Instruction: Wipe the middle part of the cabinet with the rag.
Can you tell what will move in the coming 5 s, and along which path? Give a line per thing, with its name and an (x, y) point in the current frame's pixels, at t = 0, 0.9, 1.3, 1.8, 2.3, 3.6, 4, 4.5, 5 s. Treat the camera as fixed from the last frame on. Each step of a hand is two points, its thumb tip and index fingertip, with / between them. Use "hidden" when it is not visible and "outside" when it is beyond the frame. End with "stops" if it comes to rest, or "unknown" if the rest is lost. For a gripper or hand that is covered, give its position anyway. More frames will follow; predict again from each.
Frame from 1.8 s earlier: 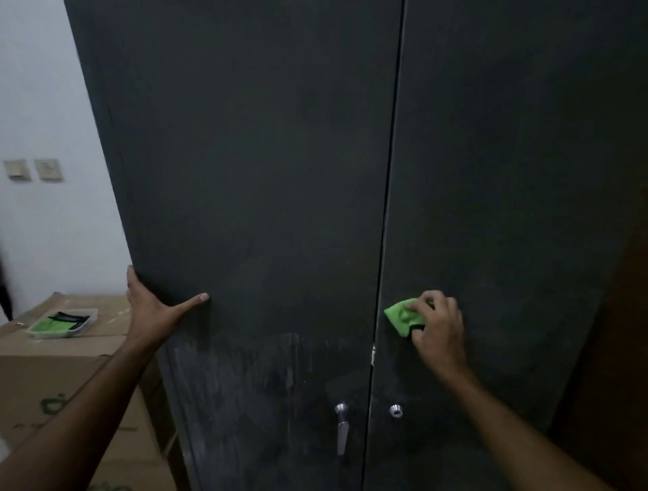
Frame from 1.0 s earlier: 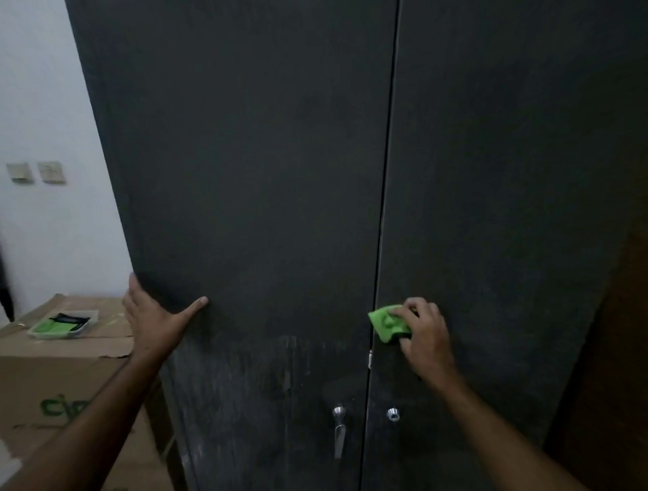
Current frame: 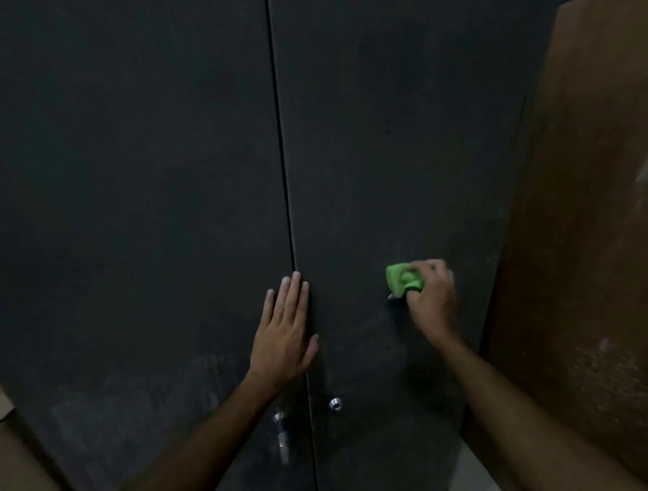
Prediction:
green and grey cleaning rag: (405, 280) (436, 247) (433, 236) (458, 239) (475, 271) (425, 242) (460, 217) (406, 212) (439, 264)
right hand: (415, 298)/(407, 272) (449, 264)/(443, 240) (447, 248)/(437, 227) (470, 258)/(461, 232) (491, 286)/(480, 265) (445, 254)/(429, 231) (470, 234)/(468, 202) (420, 228)/(410, 207) (456, 280)/(445, 257)

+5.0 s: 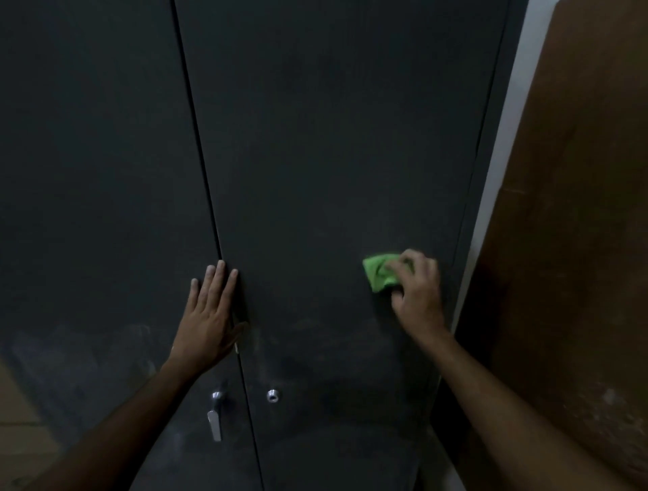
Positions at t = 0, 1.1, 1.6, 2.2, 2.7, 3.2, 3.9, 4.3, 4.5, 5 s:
green and grey cleaning rag: (385, 271) (444, 285) (407, 302) (407, 331) (392, 310) (383, 315) (298, 359) (254, 372) (254, 318) (243, 360)
left hand: (246, 321)/(231, 273) (270, 320)/(232, 271) (277, 319)/(244, 284) (275, 322)/(244, 295) (281, 339)/(251, 308) (276, 340)/(251, 311) (251, 350)/(244, 323) (205, 343)/(210, 313) (208, 344)/(220, 314) (218, 352)/(232, 324)
right hand: (403, 291)/(391, 265) (457, 306)/(450, 282) (425, 323)/(412, 300) (414, 339)/(408, 323) (398, 318)/(399, 300) (389, 324)/(396, 308) (308, 364)/(300, 350) (263, 376)/(251, 363) (262, 323)/(255, 305) (255, 365)/(243, 354)

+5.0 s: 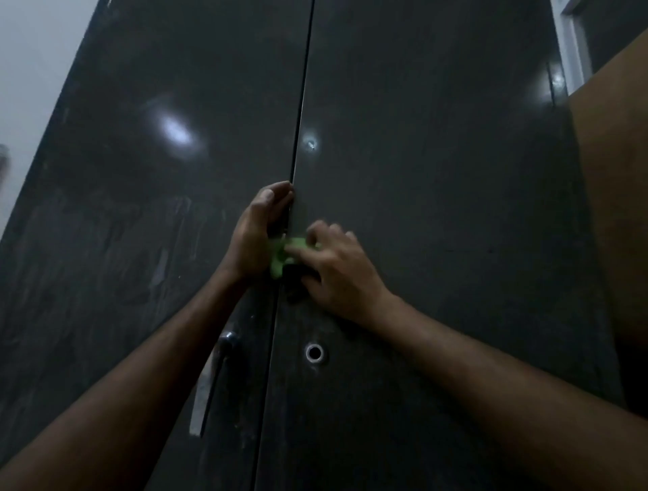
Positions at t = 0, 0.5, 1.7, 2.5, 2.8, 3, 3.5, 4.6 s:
green and grey cleaning rag: (289, 258) (327, 310) (487, 316) (524, 363) (506, 421) (547, 264) (504, 235) (584, 344)
left hand: (271, 196)/(292, 188) (308, 242)/(307, 207) (329, 290)/(306, 239) (332, 292)/(306, 239) stops
right hand: (302, 273)/(290, 249) (338, 320)/(325, 297) (503, 329)/(492, 295) (538, 379)/(529, 339) (525, 435)/(510, 393) (557, 284)/(565, 264) (506, 256)/(517, 241) (597, 368)/(611, 345)

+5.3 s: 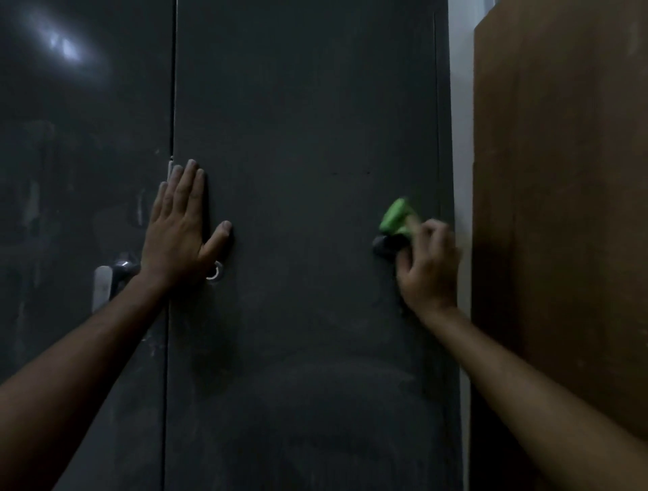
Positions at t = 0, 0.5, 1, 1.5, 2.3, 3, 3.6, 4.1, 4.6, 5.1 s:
green and grey cleaning rag: (394, 225) (318, 243) (232, 265) (221, 275) (159, 276) (198, 330) (171, 330) (247, 265) (270, 270) (306, 314)
left hand: (225, 219)/(194, 167) (224, 221)/(195, 169) (190, 217)/(189, 181) (149, 265)/(138, 273) (147, 284)/(139, 284) (141, 280)/(132, 287) (143, 280)/(132, 286) (142, 277)/(130, 286) (151, 288)/(134, 290) (155, 287)/(133, 296)
right hand: (404, 249)/(413, 221) (326, 268)/(327, 234) (245, 286)/(243, 253) (237, 302)/(228, 265) (167, 303)/(168, 278) (208, 354)/(202, 327) (190, 333)/(181, 314) (257, 291)/(258, 260) (277, 297)/(276, 264) (319, 331)/(308, 302)

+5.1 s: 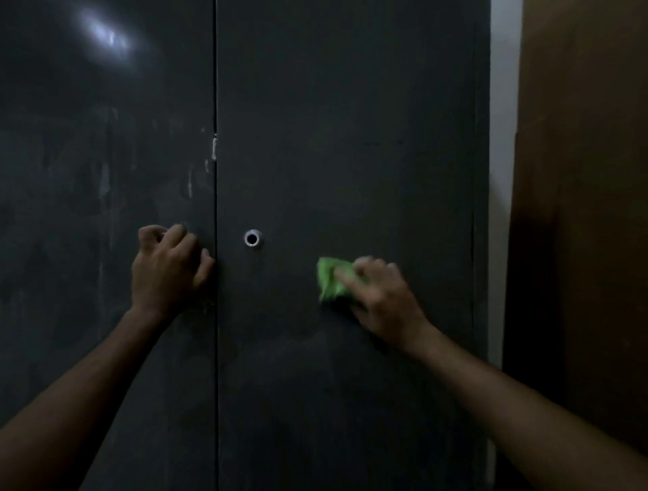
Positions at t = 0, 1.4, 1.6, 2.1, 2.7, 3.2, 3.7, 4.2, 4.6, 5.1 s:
green and grey cleaning rag: (338, 279) (383, 312) (382, 283) (371, 240) (302, 285) (277, 233) (359, 253) (393, 327) (416, 314) (399, 375)
right hand: (350, 295)/(340, 269) (378, 298)/(371, 293) (394, 271)/(386, 257) (348, 268)/(378, 236) (320, 297)/(315, 282) (294, 249)/(290, 235) (367, 274)/(374, 258) (407, 343)/(408, 326) (425, 331)/(432, 313) (411, 388)/(410, 371)

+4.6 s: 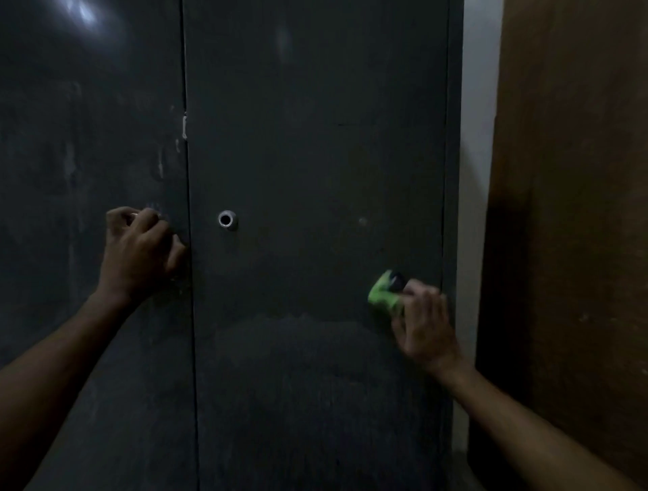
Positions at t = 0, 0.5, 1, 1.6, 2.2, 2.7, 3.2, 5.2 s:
green and grey cleaning rag: (388, 293) (371, 350) (347, 375) (319, 276) (228, 321) (193, 384) (237, 404) (391, 311)
left hand: (174, 230)/(162, 241) (171, 230)/(160, 242) (170, 231)/(161, 242) (170, 231)/(161, 241) (171, 234)/(163, 242) (173, 234)/(162, 241) (171, 234)/(162, 243) (154, 222)/(145, 217)
right hand: (397, 308)/(403, 291) (382, 362)/(382, 346) (361, 388)/(355, 371) (324, 297)/(330, 280) (240, 342)/(240, 325) (207, 399)/(205, 384) (257, 419)/(248, 403) (406, 342)/(401, 310)

